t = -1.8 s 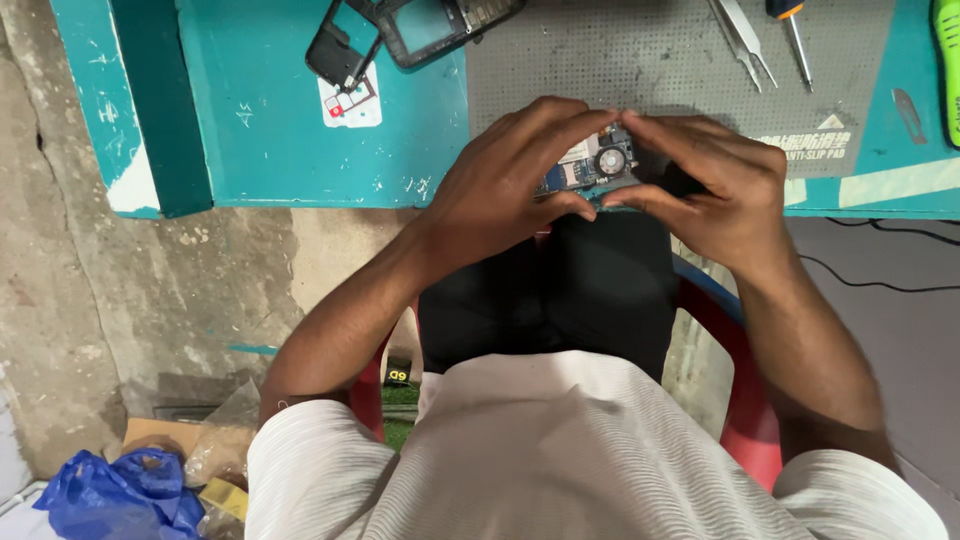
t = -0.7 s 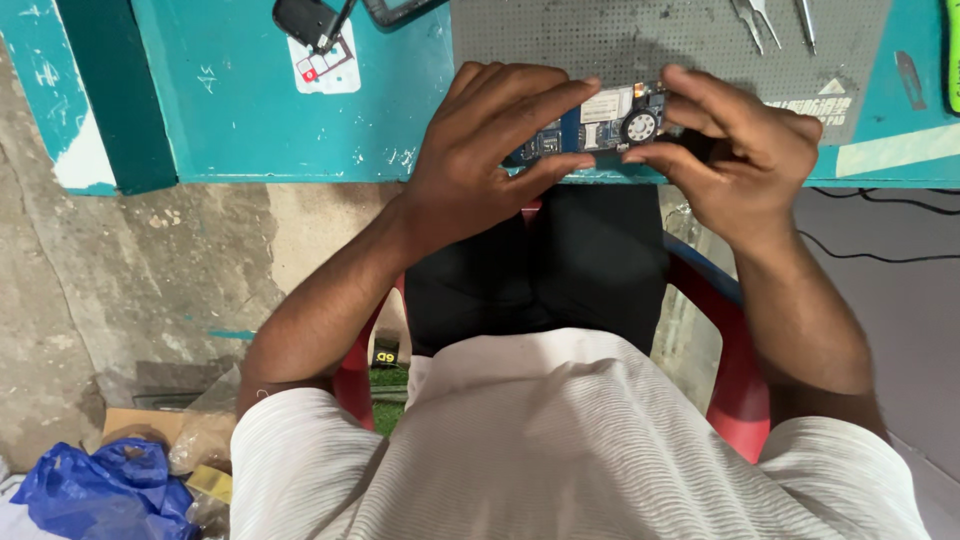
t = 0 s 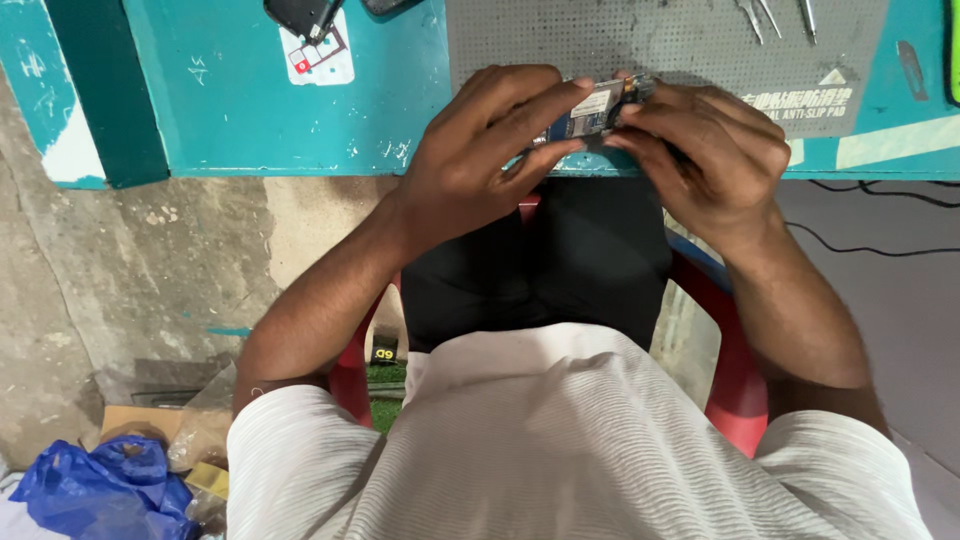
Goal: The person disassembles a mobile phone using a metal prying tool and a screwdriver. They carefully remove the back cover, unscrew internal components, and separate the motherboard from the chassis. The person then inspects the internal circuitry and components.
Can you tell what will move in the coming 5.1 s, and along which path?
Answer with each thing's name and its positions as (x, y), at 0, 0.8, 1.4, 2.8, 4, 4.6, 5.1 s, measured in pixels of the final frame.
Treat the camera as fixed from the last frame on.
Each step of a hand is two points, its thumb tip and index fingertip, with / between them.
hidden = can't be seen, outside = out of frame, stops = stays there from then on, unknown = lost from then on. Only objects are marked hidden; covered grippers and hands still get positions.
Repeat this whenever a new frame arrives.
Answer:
blue phone circuit board with round speaker: (582, 117) (587, 129) (601, 136) (591, 88) (595, 82) stops
left hand: (580, 157)/(584, 85) (570, 162)/(586, 110) (557, 166)/(589, 136) (582, 144)/(588, 81) (584, 138)/(591, 73) stops
right hand: (605, 131)/(638, 107) (635, 119)/(655, 75) (634, 133)/(648, 103) (651, 73)/(648, 27) stops

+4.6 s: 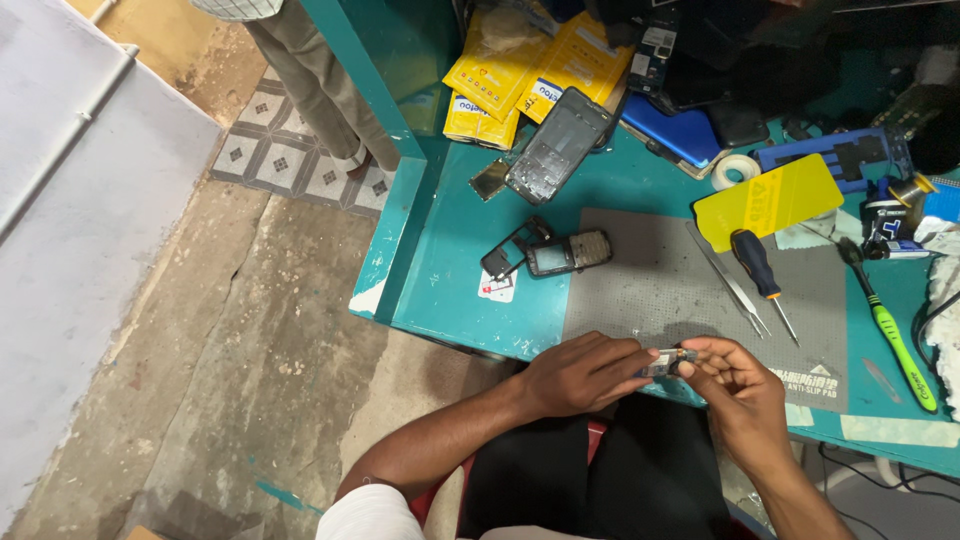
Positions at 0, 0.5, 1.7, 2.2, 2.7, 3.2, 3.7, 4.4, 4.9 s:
blue phone circuit board with round speaker: (653, 364) (653, 365) (653, 369) (653, 368) (651, 368) (646, 365) (641, 371) (628, 354) (630, 354)
left hand: (647, 391)/(654, 353) (645, 392)/(653, 354) (646, 395)/(653, 357) (647, 394)/(656, 350) (645, 397)/(652, 352) (644, 393)/(642, 348) (640, 397)/(639, 351) (636, 381)/(625, 337) (636, 379)/(625, 333)
right hand: (687, 371)/(685, 347) (686, 372)/(684, 349) (686, 378)/(685, 352) (686, 379)/(687, 354) (685, 379)/(686, 350) (720, 375)/(710, 371) (730, 367)/(722, 358) (721, 364)/(711, 357) (718, 367)/(707, 360)

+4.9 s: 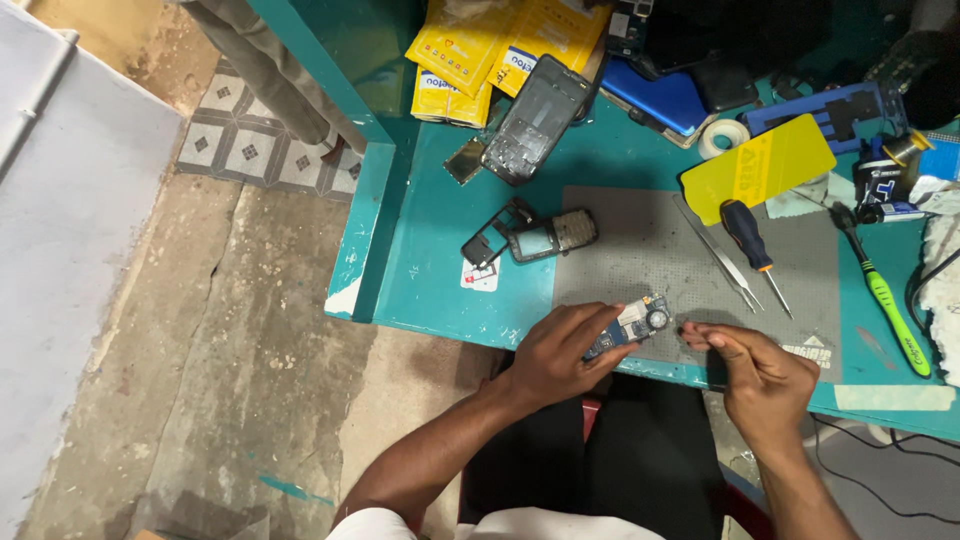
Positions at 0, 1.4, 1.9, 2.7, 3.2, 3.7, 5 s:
blue phone circuit board with round speaker: (624, 327) (613, 322) (616, 322) (610, 326) (610, 334) (605, 346) (615, 347)
left hand: (632, 351)/(618, 306) (621, 345)/(610, 300) (620, 348)/(615, 300) (616, 351)/(610, 305) (612, 361)/(610, 314) (610, 371)/(605, 323) (619, 371)/(614, 324)
right hand: (716, 332)/(704, 326) (706, 340)/(696, 333) (697, 336)/(690, 321) (689, 339)/(686, 327) (684, 345)/(685, 329) (696, 358)/(680, 345) (731, 349)/(724, 326)

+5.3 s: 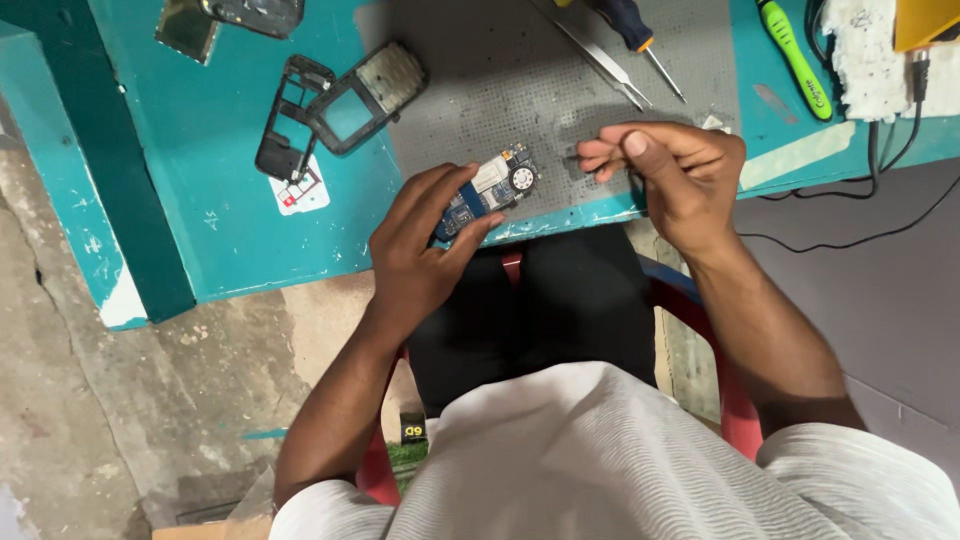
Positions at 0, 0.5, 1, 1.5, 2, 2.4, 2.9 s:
right hand: (632, 137)/(607, 130) (608, 161)/(604, 143) (622, 150)/(605, 139) (612, 158)/(607, 137) (636, 152)/(614, 138) (645, 150)/(613, 147) (567, 198)/(577, 124)

